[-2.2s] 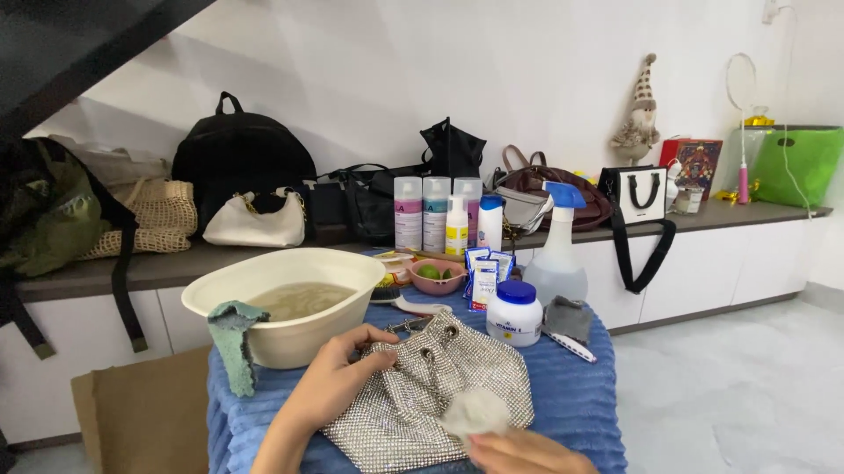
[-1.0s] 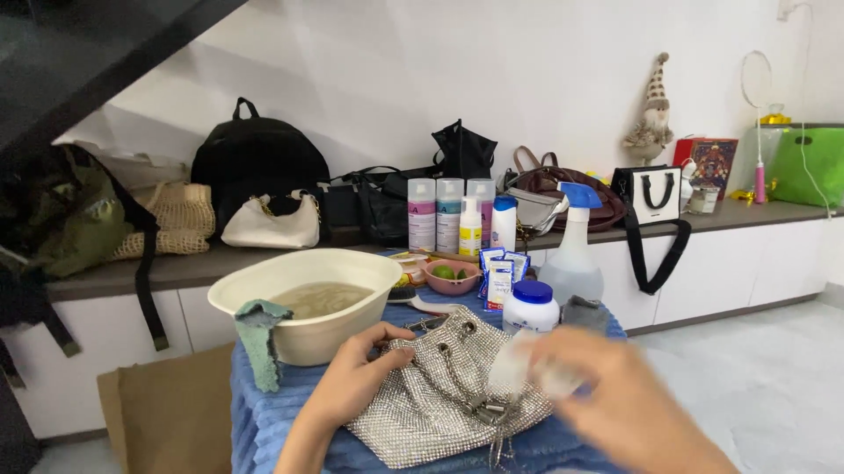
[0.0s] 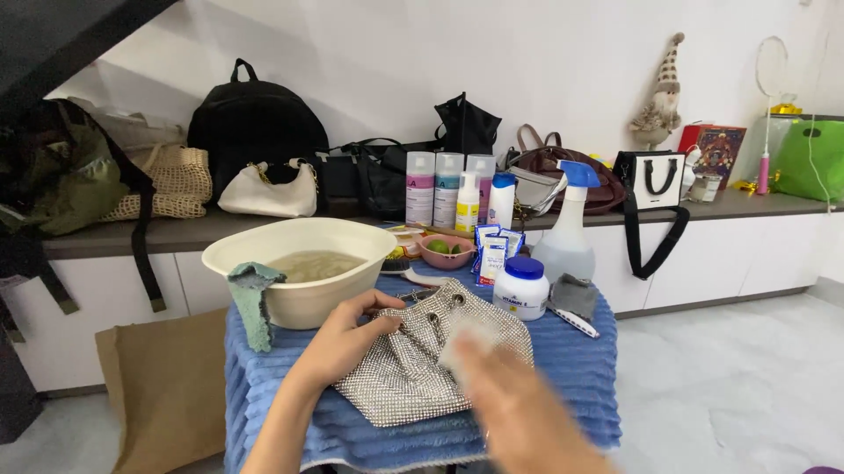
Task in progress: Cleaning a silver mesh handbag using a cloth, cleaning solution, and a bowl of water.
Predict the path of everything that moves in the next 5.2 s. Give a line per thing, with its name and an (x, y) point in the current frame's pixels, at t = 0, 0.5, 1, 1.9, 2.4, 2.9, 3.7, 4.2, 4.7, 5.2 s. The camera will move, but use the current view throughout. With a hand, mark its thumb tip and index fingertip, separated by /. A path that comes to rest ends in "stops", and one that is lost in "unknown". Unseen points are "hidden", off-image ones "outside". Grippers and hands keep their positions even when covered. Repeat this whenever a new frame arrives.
silver mesh handbag: (429, 355) (449, 354) (447, 345) (451, 350) (471, 322) (460, 342) (420, 346) (421, 346) (432, 346) (433, 348)
white cleaning wipe: (470, 342) (520, 442) (558, 306) (555, 329) (567, 322) (393, 301) (493, 277) (507, 304) (524, 326) (522, 347)
left hand: (393, 324)/(404, 311) (409, 422)/(404, 366) (475, 401)/(488, 383) (397, 425)/(397, 375) (410, 283)/(409, 291) (373, 310)/(389, 335) (376, 319)/(386, 350) (374, 320)/(385, 349) (374, 320)/(389, 336) (373, 319)/(388, 334)
right hand: (470, 389)/(451, 344) (548, 445)/(541, 418) (593, 292)/(556, 292) (568, 328)/(563, 281) (573, 326)/(576, 301) (345, 392)/(366, 308) (448, 329)/(478, 286) (453, 365)/(491, 296) (466, 389)/(502, 314) (447, 403)/(501, 327)

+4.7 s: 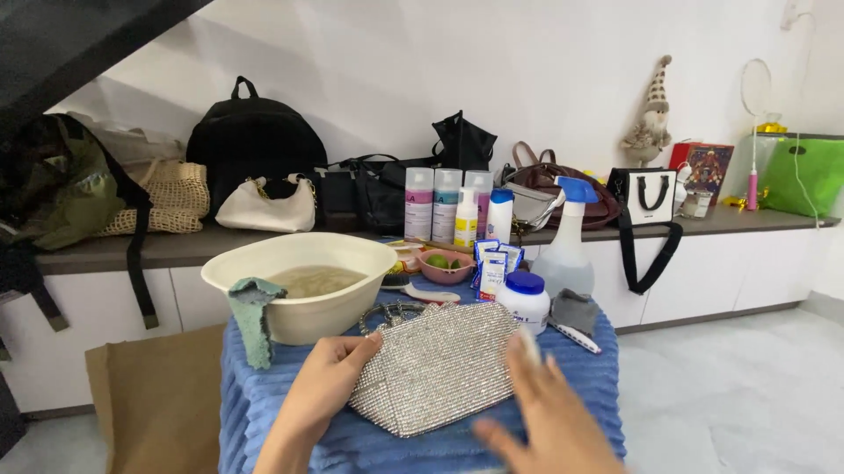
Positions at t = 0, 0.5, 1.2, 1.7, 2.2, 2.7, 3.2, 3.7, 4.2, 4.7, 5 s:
silver mesh handbag: (435, 366) (436, 369) (450, 362) (442, 369) (449, 367) (458, 360) (454, 366) (534, 254) (480, 288) (458, 374) (453, 375)
white cleaning wipe: (527, 345) (526, 367) (372, 361) (468, 336) (508, 339) (553, 347) (564, 315) (541, 345) hidden hidden hidden
left hand: (376, 340)/(391, 356) (375, 339)/(390, 354) (350, 321)/(369, 354) (394, 351)/(391, 379) (397, 345)/(391, 377) (399, 338)/(399, 297) (517, 331)/(490, 283) (542, 211)/(523, 175) (402, 257)/(410, 239) (405, 321)/(392, 324) (388, 304)/(374, 356)
right hand: (471, 411)/(505, 332) (450, 425)/(504, 345) (338, 462)/(344, 370) (451, 413)/(450, 337) (464, 415)/(476, 344) (565, 294)/(538, 338) (582, 304)/(580, 283) (559, 311)/(535, 309) (541, 264)/(513, 279) (459, 292)/(503, 324) (495, 286)/(490, 328)

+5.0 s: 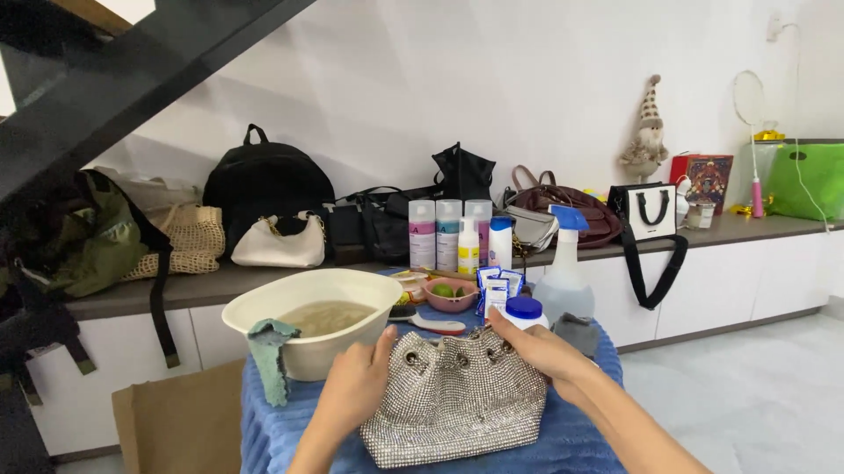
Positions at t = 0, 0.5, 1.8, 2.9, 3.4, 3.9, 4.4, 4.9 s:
silver mesh handbag: (455, 399) (429, 408) (438, 400) (454, 391) (446, 395) (436, 402) stops
white cleaning wipe: hidden (438, 319) (388, 378) (359, 414) (464, 456) (402, 367) (411, 320) (430, 331)
left hand: (391, 333)/(381, 384) (376, 351)/(400, 375) (370, 357)/(397, 363) (367, 351)/(380, 367) (370, 356)/(393, 366) (386, 371)/(405, 373) (385, 370)/(405, 369) (392, 367)/(410, 376)
right hand: (489, 312)/(490, 351) (463, 354)/(443, 305) (406, 406)/(386, 363) outside/(351, 414) (478, 468)/(464, 436) (412, 400)/(398, 359) (414, 368)/(411, 326) (459, 367)/(444, 341)

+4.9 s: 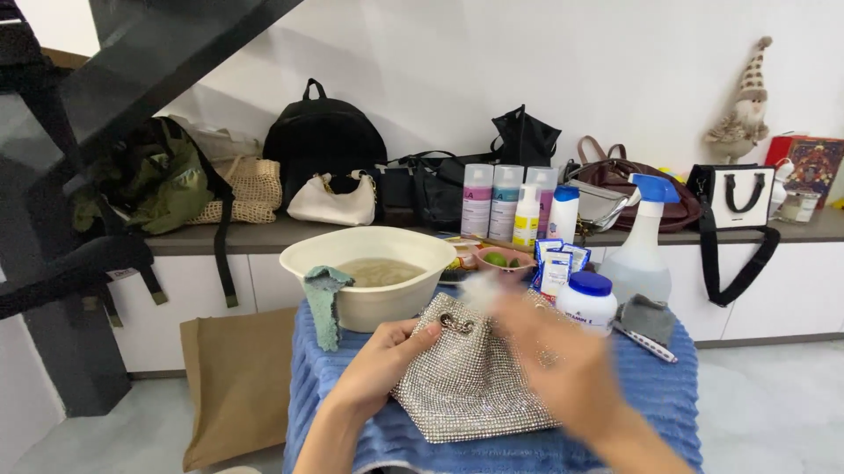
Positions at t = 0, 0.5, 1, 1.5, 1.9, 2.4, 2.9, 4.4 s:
silver mesh handbag: (477, 371) (489, 362) (504, 368) (484, 361) (485, 367) (486, 369) (480, 364) (473, 382)
white cleaning wipe: (483, 292) (477, 389) (488, 386) (510, 351) (431, 318) (496, 387) (481, 324) (496, 301)
left hand: (436, 326)/(453, 339) (429, 327)/(448, 332) (496, 348)/(472, 295) (472, 343)/(467, 299) (456, 359)/(459, 321) (451, 336)/(454, 327) (455, 340)/(455, 335) (447, 350)/(441, 338)
right hand: (510, 333)/(498, 303) (500, 407)/(480, 386) (517, 402)/(498, 392) (528, 359)/(519, 353) (473, 354)/(437, 311) (524, 437)/(510, 436) (429, 402)/(469, 339) (521, 324)/(497, 301)

